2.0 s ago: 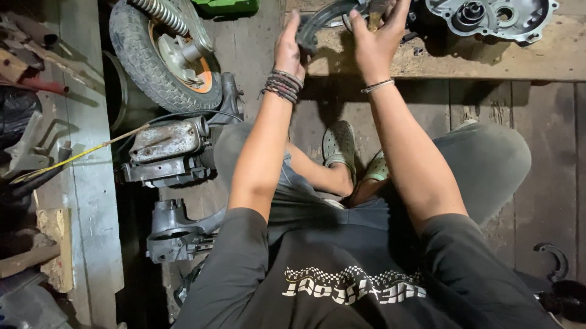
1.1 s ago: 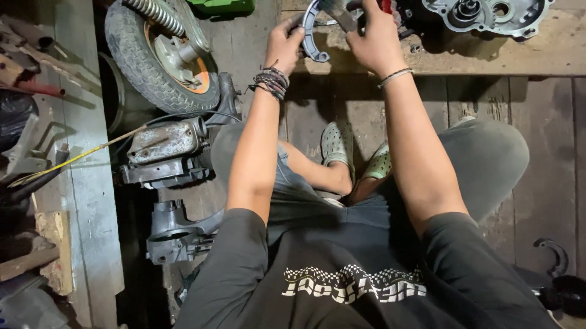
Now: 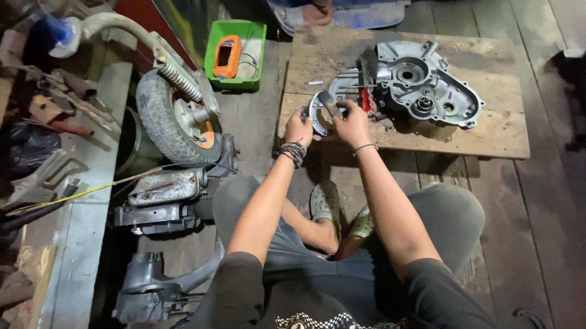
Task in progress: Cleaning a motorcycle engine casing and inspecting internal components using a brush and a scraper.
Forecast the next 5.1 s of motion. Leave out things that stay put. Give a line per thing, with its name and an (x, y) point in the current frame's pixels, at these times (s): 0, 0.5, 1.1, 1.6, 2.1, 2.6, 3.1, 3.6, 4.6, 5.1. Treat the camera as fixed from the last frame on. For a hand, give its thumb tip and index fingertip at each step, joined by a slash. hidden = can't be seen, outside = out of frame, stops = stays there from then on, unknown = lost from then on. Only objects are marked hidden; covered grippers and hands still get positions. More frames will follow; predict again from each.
curved metal brake shoe: (314, 111) (314, 111) (305, 98) (314, 110) (313, 111) (314, 115) (315, 113) (315, 110) (305, 100) (292, 98)
wooden-handled paintbrush: (334, 110) (339, 113) (343, 94) (341, 105) (336, 115) (353, 101) (358, 97) (343, 110) (349, 119) (370, 103)
left hand: (311, 115)/(307, 113) (309, 115)/(305, 112) (305, 112)/(301, 99) (309, 114)/(307, 108) (311, 117)/(306, 106) (310, 119)/(308, 106) (311, 118)/(309, 106) (311, 116)/(309, 104) (302, 107)/(293, 94) (289, 102)/(284, 91)
right hand: (335, 118)/(337, 103) (338, 118)/(338, 106) (341, 104)/(344, 84) (345, 117)/(346, 95) (344, 123)/(337, 103) (354, 111)/(357, 93) (361, 108)/(362, 91) (348, 119)/(346, 101) (356, 124)/(344, 112) (374, 110)/(373, 97)

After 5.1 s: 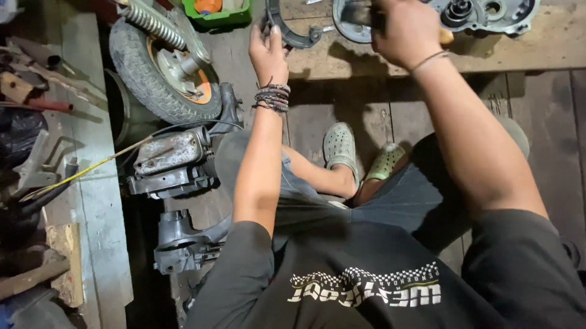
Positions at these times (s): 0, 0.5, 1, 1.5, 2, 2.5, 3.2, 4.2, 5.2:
curved metal brake shoe: (278, 25) (300, 28) (301, 30) (304, 45) (286, 42) (286, 47) (297, 57) (312, 47) (320, 54)
wooden-handled paintbrush: (377, 18) (349, 24) (338, 39) (361, 26) (378, 16) (336, 31) hidden (357, 41) (357, 41)
left hand: (276, 30)/(268, 16) (293, 31)/(285, 17) (300, 42)/(286, 21) (305, 45)/(294, 29) (289, 39)/(275, 29) (292, 47)/(277, 42) (299, 59)/(287, 53) (312, 52)/(304, 29) (319, 61)/(313, 36)
right hand: (383, 28)/(381, 8) (337, 42)/(338, 29) (332, 56)/(343, 26) unknown

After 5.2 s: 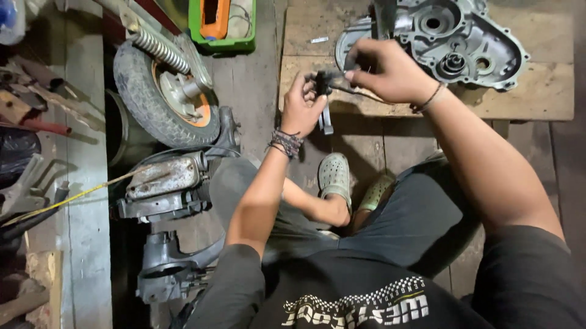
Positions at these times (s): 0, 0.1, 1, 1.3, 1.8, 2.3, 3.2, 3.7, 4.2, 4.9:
curved metal brake shoe: (323, 93) (323, 93) (316, 86) (314, 84) (317, 85) (318, 86) (322, 86) (325, 87) (327, 84) (329, 83)
thin dark scraper: (344, 75) (361, 55) (349, 57) (353, 56) (371, 36) (359, 47) (353, 66) (366, 51) (351, 73) (349, 71)
left hand: (322, 99)/(318, 77) (320, 99)/(315, 79) (318, 92)/(310, 74) stops
right hand: (352, 76)/(352, 67) (367, 61)/(364, 54) (360, 59)/(361, 54) (360, 59)/(359, 54) (374, 40)/(377, 29) (359, 56)/(356, 37) (353, 74)/(347, 60) (371, 64)/(359, 46) (355, 69)/(347, 54) (352, 70)/(346, 56)

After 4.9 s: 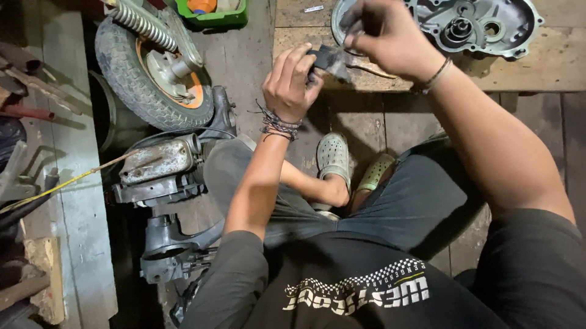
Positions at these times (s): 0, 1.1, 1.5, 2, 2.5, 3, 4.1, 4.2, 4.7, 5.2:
curved metal brake shoe: (325, 60) (312, 63) (313, 64) (312, 65) (310, 64) (315, 60) (316, 63) (320, 62) (318, 65) (321, 67)
thin dark scraper: (346, 46) (328, 56) (327, 54) (347, 27) (324, 53) (335, 38) (332, 58) (337, 51) (335, 63) (361, 31)
left hand: (314, 68)/(313, 54) (312, 64)/(302, 50) (312, 66)/(302, 55) (301, 71)/(298, 53) (314, 69)/(300, 52) (314, 71)/(302, 49) (314, 65)/(302, 52) (312, 70)/(307, 55) (307, 69)/(303, 56) (306, 73)/(307, 61)
right hand: (349, 44)/(342, 29) (343, 56)/(337, 47) (348, 57)/(336, 46) (359, 26)/(348, 23) (338, 50)/(333, 44) (357, 38)/(348, 23) (348, 57)/(340, 52) (354, 45)/(347, 39) (352, 59)/(345, 54) (371, 35)/(371, 34)

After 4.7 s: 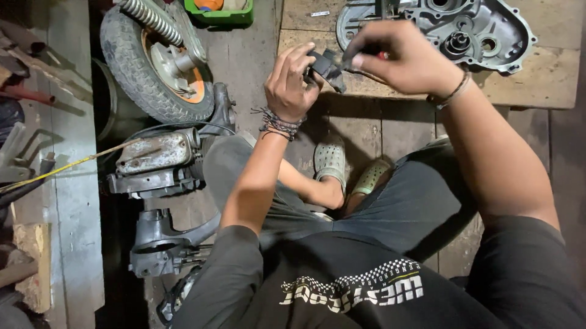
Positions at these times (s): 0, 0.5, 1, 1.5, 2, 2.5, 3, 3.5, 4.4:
thin dark scraper: (342, 66) (369, 37) (344, 68) (356, 52) (345, 66) (354, 49) (338, 73) (356, 42) (353, 35)
left hand: (313, 70)/(311, 56) (312, 74)/(315, 61) (324, 70)/(316, 58) (320, 72)/(315, 58) (323, 75)/(317, 59) (322, 78)/(317, 63) (331, 76)/(313, 62) (328, 76)/(313, 62) (316, 71)/(310, 54)
right hand: (359, 62)/(352, 57) (378, 41)/(378, 40) (360, 67)/(355, 63) (372, 52)/(369, 50) (361, 62)/(356, 56) (372, 52)/(362, 41) (353, 69)/(350, 60) (366, 49)/(357, 41) (366, 36)/(362, 29)

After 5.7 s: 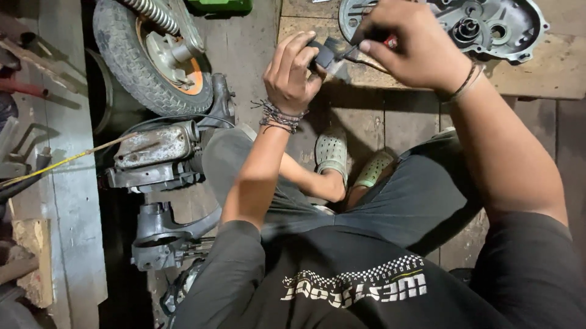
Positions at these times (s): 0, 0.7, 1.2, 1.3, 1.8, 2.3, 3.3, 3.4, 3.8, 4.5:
curved metal brake shoe: (324, 57) (332, 49) (352, 58) (357, 58) (331, 39) (320, 33) (325, 31) (324, 30) outside outside
thin dark scraper: (348, 52) (365, 9) (357, 18) (355, 19) (346, 28) (350, 22) (340, 19) (347, 19) outside outside
left hand: (318, 56)/(315, 48) (319, 56)/(319, 43) (353, 74)/(342, 39) (353, 75)/(354, 49) (331, 55)/(326, 38) (323, 52)/(314, 33) (328, 50)/(319, 37) (330, 49)/(320, 36) (332, 24)/(324, 11) (348, 11)/outside
right hand: (367, 45)/(362, 37) (378, 13)/(381, 9) (365, 11)/(361, 6) (365, 11)/(361, 8) (360, 28)/(357, 18) (363, 31)/(357, 17) (353, 19)/(349, 13) (358, 18)/(355, 12) outside outside

